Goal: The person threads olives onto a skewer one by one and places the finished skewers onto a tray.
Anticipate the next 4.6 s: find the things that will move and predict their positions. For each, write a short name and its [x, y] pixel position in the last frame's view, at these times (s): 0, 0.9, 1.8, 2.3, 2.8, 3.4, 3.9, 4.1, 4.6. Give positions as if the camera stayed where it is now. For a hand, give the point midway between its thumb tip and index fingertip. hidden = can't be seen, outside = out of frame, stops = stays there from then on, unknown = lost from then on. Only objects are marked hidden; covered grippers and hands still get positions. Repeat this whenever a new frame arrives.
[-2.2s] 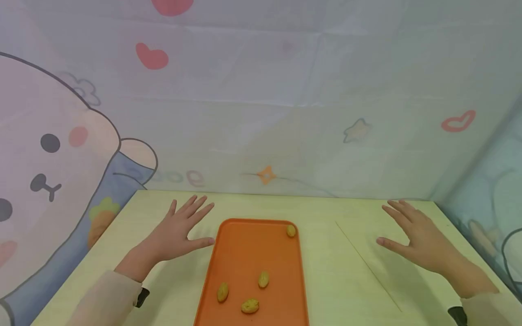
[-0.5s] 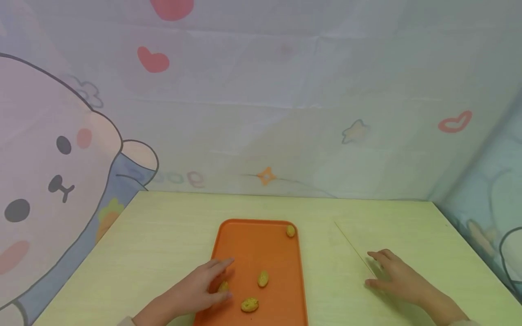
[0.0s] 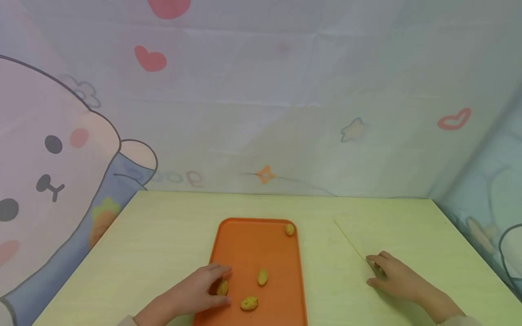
thin wooden skewer: [365, 262] [366, 263] [365, 258] [366, 240] [347, 236] [320, 266] [307, 280] stops
yellow-green olive: [223, 288] [223, 288] [224, 284] [224, 269] [231, 269] [235, 272] [239, 276] stops
left hand: [233, 278] [232, 285] [230, 282] [231, 265] [237, 266] [242, 269] [246, 273] stops
right hand: [357, 264] [361, 264] [366, 261] [368, 248] [360, 249] [342, 269] [336, 279] stops

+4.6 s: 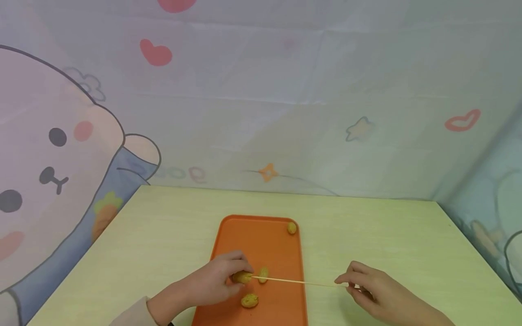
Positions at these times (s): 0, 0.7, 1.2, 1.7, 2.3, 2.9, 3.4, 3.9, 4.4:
thin wooden skewer: [307, 283] [306, 284] [303, 284] [300, 283] [297, 282] [293, 282] [292, 279] [290, 278] [286, 278]
yellow-green olive: [241, 277] [242, 280] [243, 278] [245, 279] [247, 277] [248, 278] [250, 276] [254, 275] [257, 276]
left hand: [249, 275] [251, 279] [252, 278] [253, 279] [256, 278] [257, 279] [259, 277] [261, 276] [263, 275]
right hand: [334, 281] [338, 282] [336, 282] [332, 283] [330, 281] [327, 281] [325, 279] [323, 278] [320, 278]

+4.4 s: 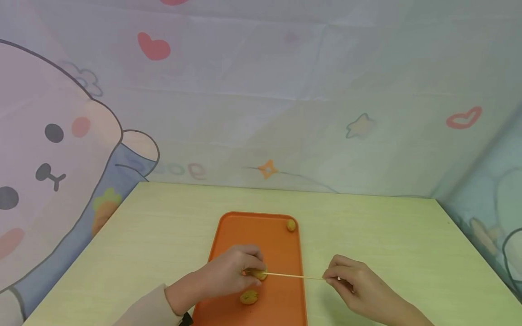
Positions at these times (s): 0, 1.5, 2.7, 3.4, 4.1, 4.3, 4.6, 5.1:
thin wooden skewer: [285, 275] [276, 274] [268, 274] [265, 274] [261, 278] stops
yellow-green olive: [256, 273] [260, 273] [267, 275] [273, 276] [278, 281] [279, 281] stops
left hand: [262, 273] [267, 274] [273, 274] [278, 275] [282, 280] stops
right hand: [320, 276] [308, 274] [298, 273] [294, 274] stops

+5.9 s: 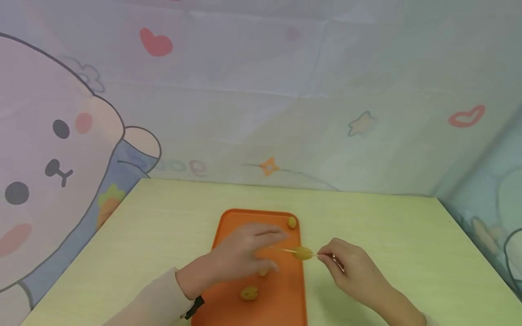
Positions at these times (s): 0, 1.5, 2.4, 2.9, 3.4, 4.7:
thin wooden skewer: [285, 250] [321, 254] [320, 255] [314, 266] [310, 275] [308, 278]
yellow-green olive: [303, 253] [342, 261] [341, 261] [335, 270] [331, 278] [330, 282]
yellow-green olive: [249, 293] [250, 293] [248, 283] [246, 266] [244, 263] [251, 271]
left hand: [281, 249] [258, 287] [253, 280] [250, 264] [250, 260] [258, 268]
right hand: [313, 253] [350, 262] [350, 264] [344, 271] [340, 277] [338, 280]

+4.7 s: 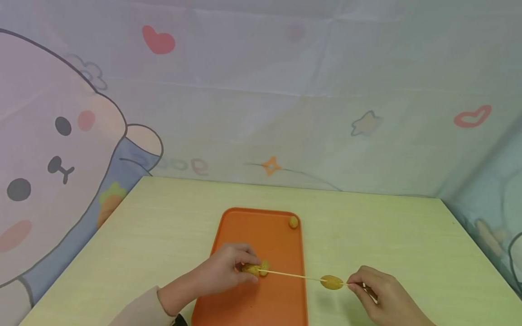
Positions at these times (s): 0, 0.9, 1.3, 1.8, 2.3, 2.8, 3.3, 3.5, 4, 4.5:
thin wooden skewer: [309, 278] [303, 278] [299, 277] [293, 278] [290, 279] [286, 279] [282, 277] [281, 276] [278, 276] [276, 279]
yellow-green olive: [331, 283] [324, 281] [321, 281] [315, 280] [311, 281] [308, 280] [304, 278] [302, 277] [299, 277] [297, 279]
yellow-green olive: [252, 270] [255, 272] [256, 274] [259, 275] [260, 277] [264, 277] [267, 275] [269, 275] [272, 275] [275, 278]
left hand: [259, 268] [263, 270] [264, 273] [265, 275] [268, 278] [270, 277] [273, 276] [275, 276] [279, 276] [281, 278]
right hand: [340, 280] [333, 279] [329, 277] [322, 276] [318, 276] [315, 275] [310, 272] [308, 272] [305, 272] [304, 274]

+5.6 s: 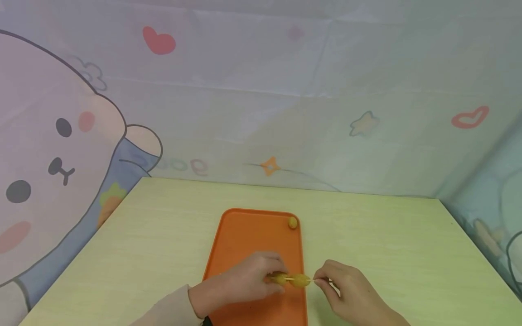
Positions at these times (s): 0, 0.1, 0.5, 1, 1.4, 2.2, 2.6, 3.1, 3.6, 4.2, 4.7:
thin wooden skewer: [279, 279] [279, 279] [284, 280] [305, 275] [323, 274] [328, 276] [327, 276] [327, 277] [324, 278] [322, 276] [312, 282]
yellow-green olive: [300, 281] [301, 281] [305, 281] [327, 279] [345, 280] [351, 284] [350, 284] [350, 284] [346, 285] [345, 283] [333, 287]
yellow-green olive: [279, 278] [279, 278] [283, 280] [305, 276] [323, 274] [328, 277] [327, 277] [327, 277] [324, 278] [322, 276] [313, 283]
yellow-green olive: hidden hidden hidden [264, 268] [264, 268] [264, 268] [263, 268] [260, 268] [254, 268] [251, 262] [243, 266]
left hand: [284, 277] [285, 276] [285, 275] [272, 266] [267, 262] [264, 264] [265, 266] [263, 263] [255, 261] [252, 260] [246, 264]
right hand: [308, 276] [308, 276] [313, 277] [335, 277] [353, 279] [358, 283] [357, 283] [357, 283] [354, 283] [353, 282] [342, 284]

